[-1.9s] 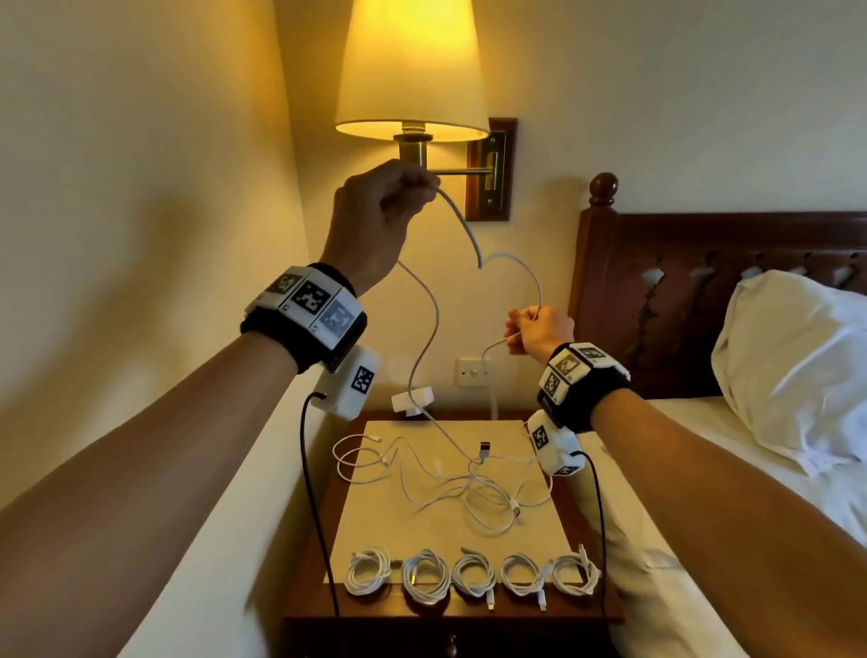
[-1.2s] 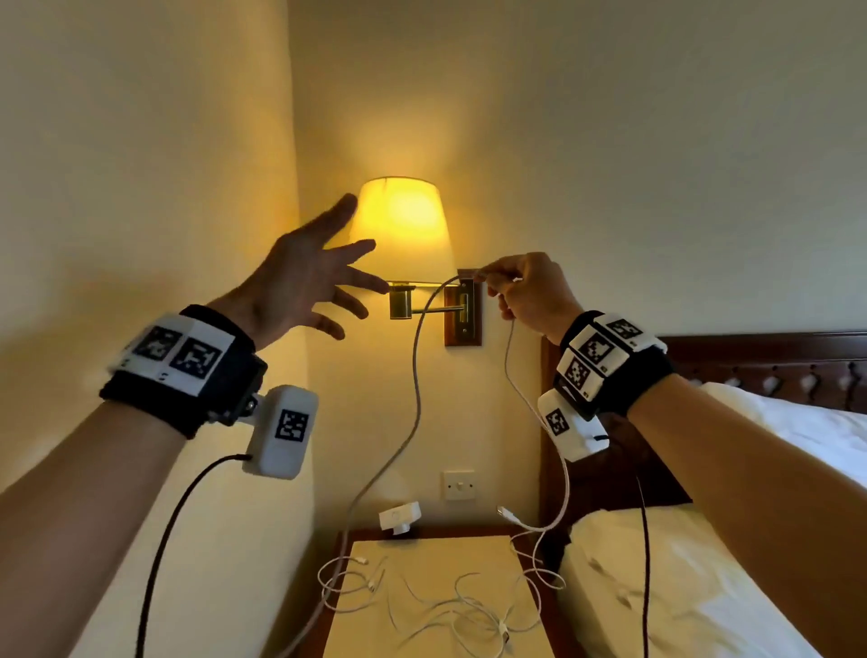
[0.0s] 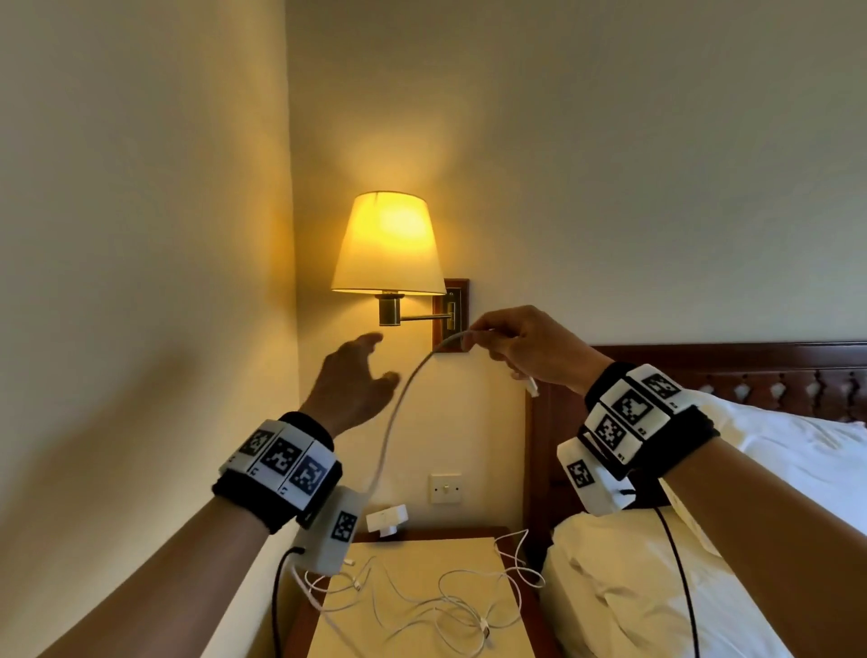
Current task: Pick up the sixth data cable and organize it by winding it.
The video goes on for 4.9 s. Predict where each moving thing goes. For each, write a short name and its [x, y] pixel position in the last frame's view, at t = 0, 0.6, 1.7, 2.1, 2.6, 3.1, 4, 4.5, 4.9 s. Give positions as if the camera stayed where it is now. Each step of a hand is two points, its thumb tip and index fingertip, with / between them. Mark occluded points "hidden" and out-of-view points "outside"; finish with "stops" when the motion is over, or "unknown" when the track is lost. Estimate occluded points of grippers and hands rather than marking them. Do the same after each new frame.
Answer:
white data cable: [431, 355] [396, 376] [480, 455] [444, 412] [441, 384] [420, 384] [406, 366] [398, 339] [405, 369]
left hand: [399, 375]/[397, 349] [405, 352]/[417, 374] [428, 340]/[445, 337] [335, 326]/[349, 316] [409, 360]/[409, 321] [337, 389]/[352, 392] [356, 364]/[365, 386] [364, 333]/[369, 360] [403, 369]/[411, 365]
right hand: [474, 335]/[463, 342] [480, 336]/[471, 334] [439, 344]/[436, 393] [443, 396]/[433, 427] [439, 377]/[422, 395] [461, 380]/[460, 411] [452, 351]/[456, 384] [436, 330]/[440, 363] [411, 353]/[413, 387]

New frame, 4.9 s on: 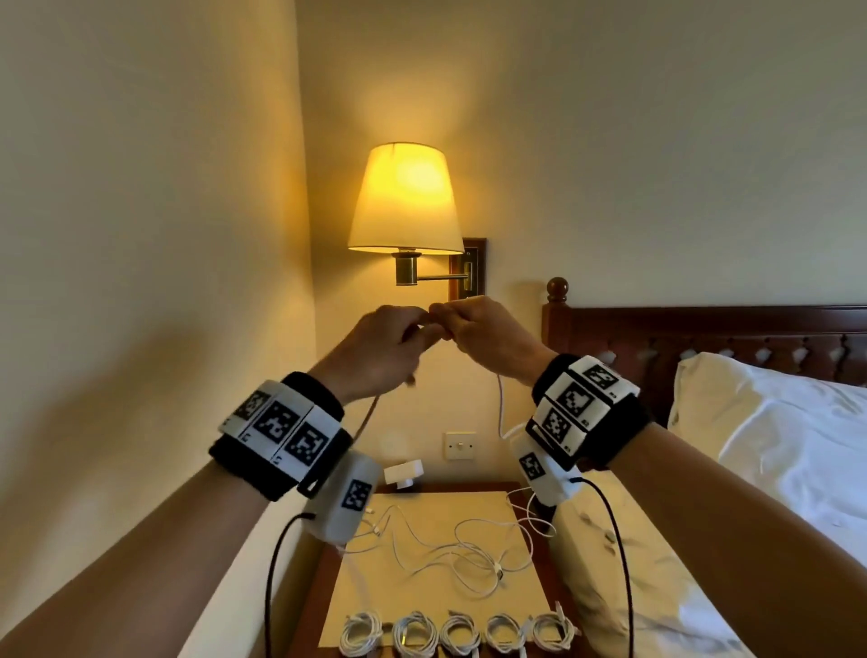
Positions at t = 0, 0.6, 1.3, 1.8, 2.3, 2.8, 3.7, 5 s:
white data cable: [431, 323] [419, 346] [441, 366] [425, 332] [494, 374] [489, 361] [497, 367] [489, 391]
left hand: [429, 323]/[436, 319] [377, 338]/[394, 352] [443, 348]/[452, 367] [404, 318]/[409, 348] [486, 442]/[466, 474] [484, 302]/[481, 336] [473, 434]/[453, 462] [486, 342]/[476, 380]
right hand: [436, 306]/[439, 341] [453, 348]/[459, 380] [480, 332]/[483, 362] [482, 330]/[480, 352] [520, 312]/[497, 324] [507, 329]/[480, 347] [520, 326]/[506, 338] [505, 347]/[500, 360]

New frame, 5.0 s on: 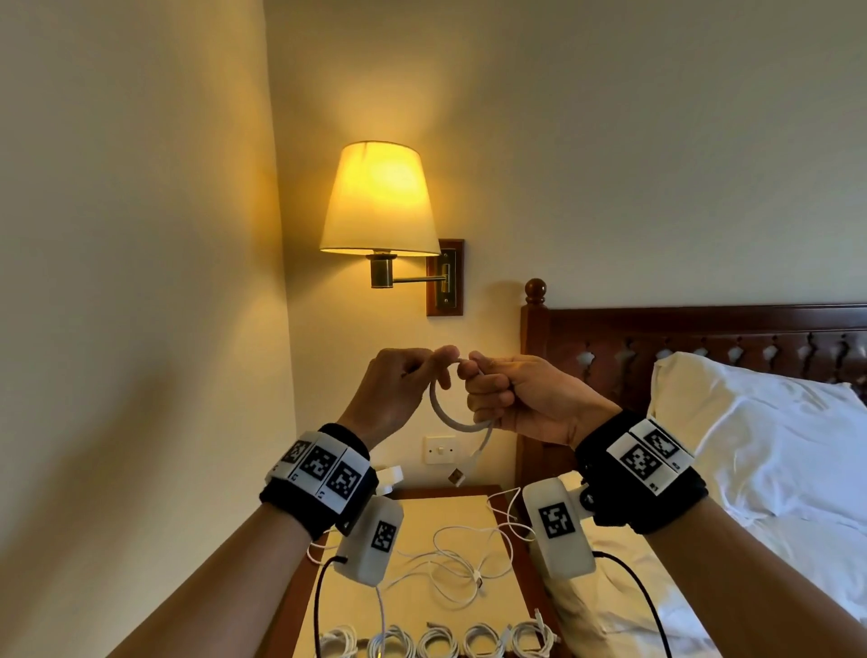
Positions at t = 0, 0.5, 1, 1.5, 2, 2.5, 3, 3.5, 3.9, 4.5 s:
white data cable: [459, 400] [480, 369] [476, 383] [450, 407] [501, 356] [466, 455] [453, 520] [492, 464] [461, 480] [463, 499]
left hand: [454, 349]/[446, 388] [454, 424]/[431, 450] [475, 360]/[459, 362] [454, 354]/[458, 387] [407, 434]/[399, 469] [463, 424]/[452, 446] [451, 475]/[403, 503] [418, 538]/[408, 577] [489, 534]/[484, 552] [453, 463]/[431, 474]
right hand: [475, 353]/[469, 368] [492, 322]/[476, 344] [465, 343]/[449, 361] [466, 357]/[453, 377] [532, 316]/[522, 327] [462, 402]/[449, 433] [465, 464]/[448, 495] [518, 425]/[504, 441] [465, 444]/[455, 477] [469, 450]/[461, 486]

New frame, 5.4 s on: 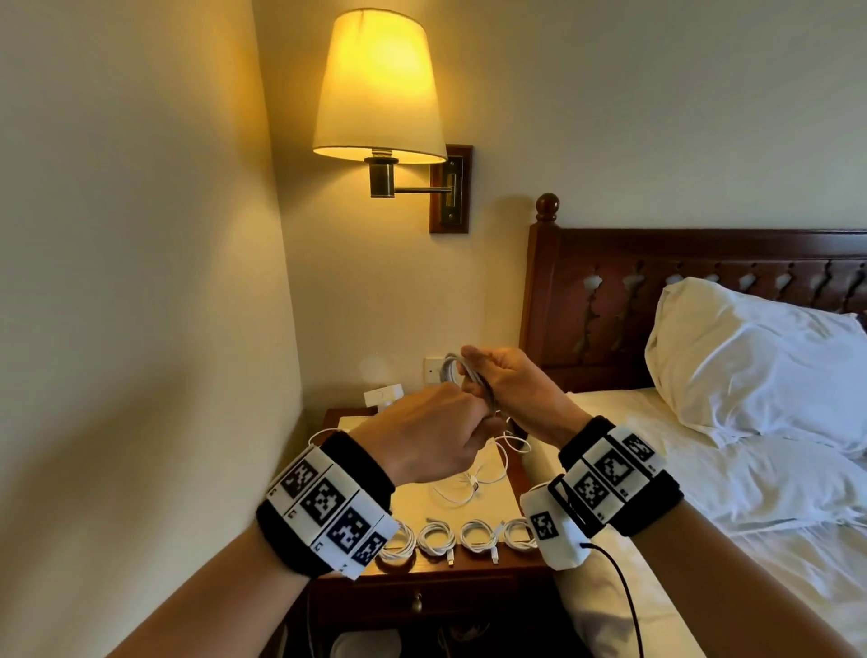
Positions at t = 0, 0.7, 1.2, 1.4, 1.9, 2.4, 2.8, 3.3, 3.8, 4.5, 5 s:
white data cable: [463, 374] [455, 384] [446, 379] [441, 381] [437, 376] [447, 370] [440, 367] [445, 367] [456, 355] [455, 349] [503, 315]
left hand: [504, 419]/[481, 435] [463, 343]/[456, 374] [437, 339]/[440, 373] [426, 341]/[429, 371] [423, 337]/[442, 362] [431, 327]/[440, 365] [423, 322]/[427, 358] [426, 335]/[436, 370] [402, 377]/[403, 378] [451, 361]/[458, 361] [453, 377]/[466, 402]
right hand: [463, 344]/[457, 377] [464, 329]/[456, 364] [465, 340]/[450, 366] [469, 375]/[467, 379] [448, 368]/[458, 369] [453, 357]/[459, 343] [463, 366]/[453, 380] [479, 352]/[464, 366] [495, 345]/[479, 355] [492, 339]/[477, 349] [529, 298]/[509, 303]

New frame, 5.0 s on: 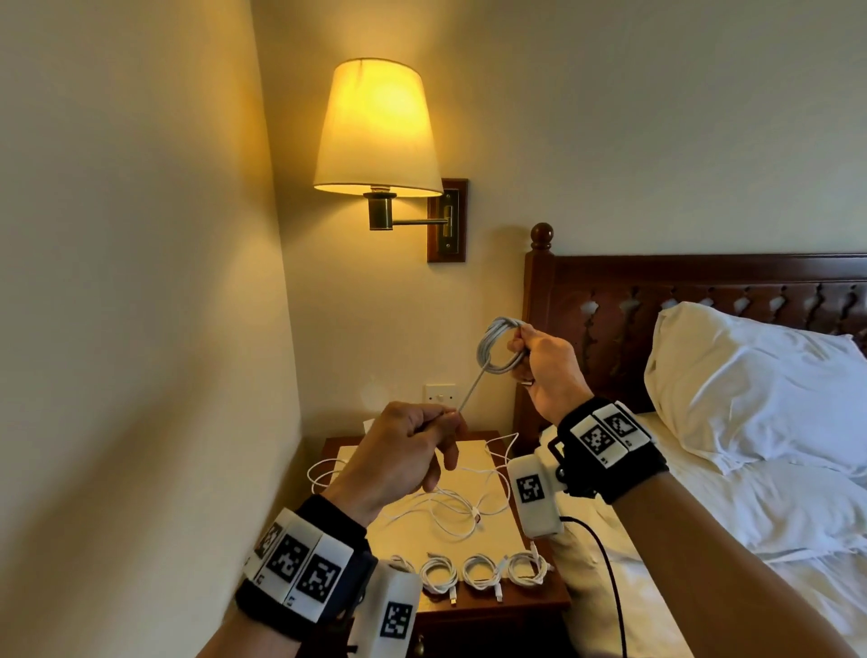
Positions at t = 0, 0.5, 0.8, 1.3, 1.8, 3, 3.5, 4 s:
white data cable: [500, 347] [461, 344] [449, 358] [432, 347] [430, 347] [437, 364] [442, 367] [440, 397]
left hand: [452, 411]/[465, 436] [387, 292]/[422, 354] [415, 302]/[437, 340] [409, 311]/[425, 345] [399, 317]/[416, 349] [412, 331]/[424, 366] [417, 328]/[434, 366] [422, 365]/[435, 396]
right hand: [525, 329]/[506, 335] [489, 322]/[476, 337] [475, 330]/[463, 347] [459, 372]/[447, 346] [478, 365]/[467, 369] [462, 380]/[453, 368] [444, 351]/[456, 339] [457, 318]/[452, 312]

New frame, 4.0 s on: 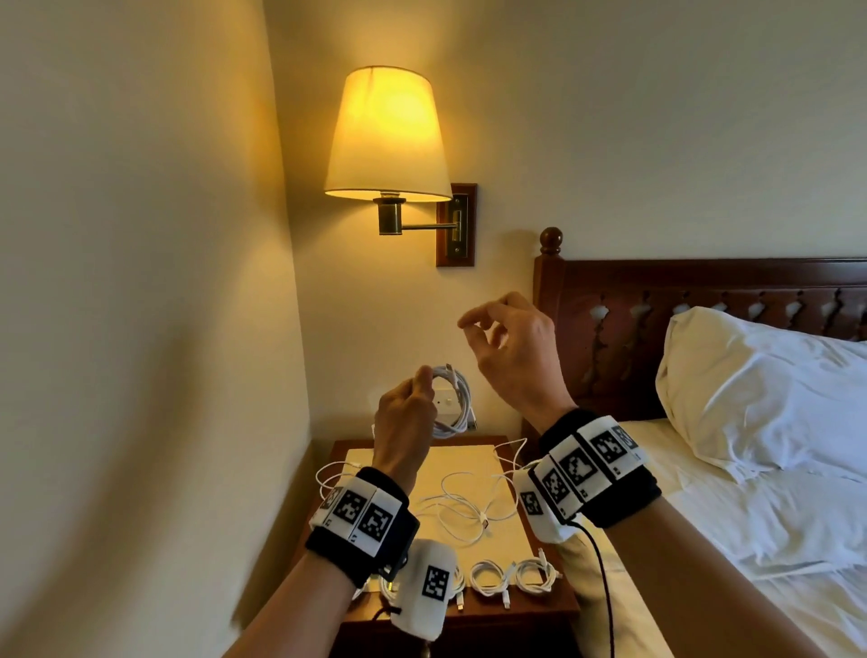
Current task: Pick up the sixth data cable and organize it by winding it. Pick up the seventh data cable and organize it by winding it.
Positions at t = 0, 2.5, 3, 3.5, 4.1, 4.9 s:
white data cable: [448, 402] hidden hidden [359, 523] stops
white data cable: [461, 510] [461, 510] [461, 510] hidden hidden [476, 484]

